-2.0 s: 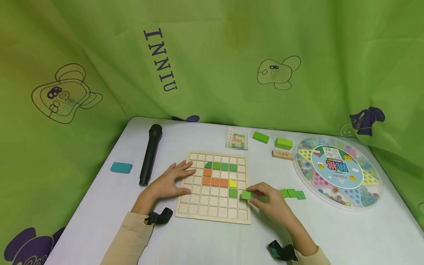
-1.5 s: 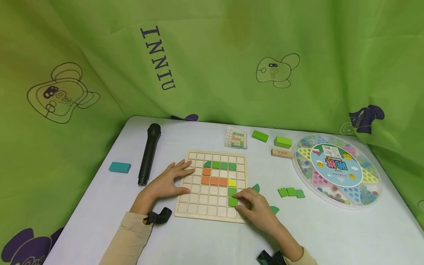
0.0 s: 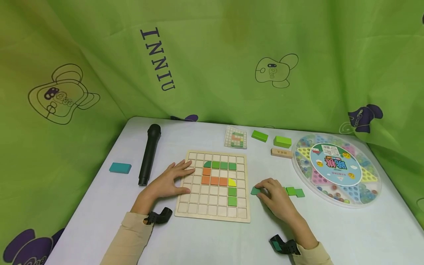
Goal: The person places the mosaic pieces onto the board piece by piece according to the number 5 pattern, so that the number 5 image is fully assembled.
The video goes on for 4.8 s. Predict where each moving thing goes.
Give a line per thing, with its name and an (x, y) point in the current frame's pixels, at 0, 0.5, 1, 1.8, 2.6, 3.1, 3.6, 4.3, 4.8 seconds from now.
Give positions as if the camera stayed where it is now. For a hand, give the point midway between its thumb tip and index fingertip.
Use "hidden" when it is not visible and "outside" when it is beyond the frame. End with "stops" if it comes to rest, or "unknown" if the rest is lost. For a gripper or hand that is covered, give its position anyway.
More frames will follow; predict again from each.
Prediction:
dark green quarter-circle tile: (255, 191) (248, 197) (232, 212) stops
green square tile: (282, 192) (282, 192) (282, 192) (282, 192) (282, 192) (282, 190) (253, 198) (222, 210) (222, 210)
right hand: (257, 193) (249, 199) (232, 213) (231, 212) (269, 192) (283, 192) (253, 201) (221, 213) (229, 210)

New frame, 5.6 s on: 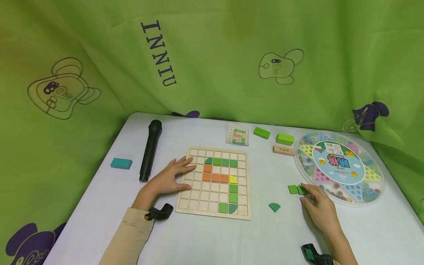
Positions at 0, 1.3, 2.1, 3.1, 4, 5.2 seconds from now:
mint green square tile: (302, 190) (222, 207) (213, 206) stops
dark green quarter-circle tile: (274, 207) (274, 207) (274, 207) (273, 207) (253, 204) (203, 202)
right hand: (303, 192) (221, 209) (213, 208) (270, 211) (253, 203) (201, 203)

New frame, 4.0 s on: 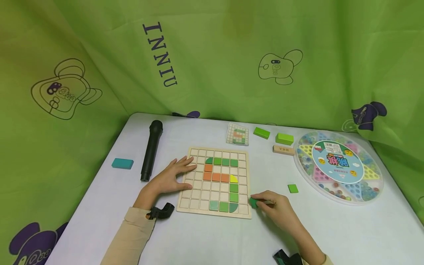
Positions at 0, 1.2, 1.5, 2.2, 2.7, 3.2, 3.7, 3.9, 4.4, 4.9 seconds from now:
dark green quarter-circle tile: (253, 202) (204, 201) (204, 203) stops
green square tile: (293, 188) (293, 188) (293, 188) (293, 188) (293, 188) (293, 188) (293, 187) (289, 184) (250, 193) (212, 196)
right hand: (253, 202) (202, 202) (202, 205) (203, 206) (204, 204) (260, 185) (294, 188) (290, 187) (249, 195) (210, 196)

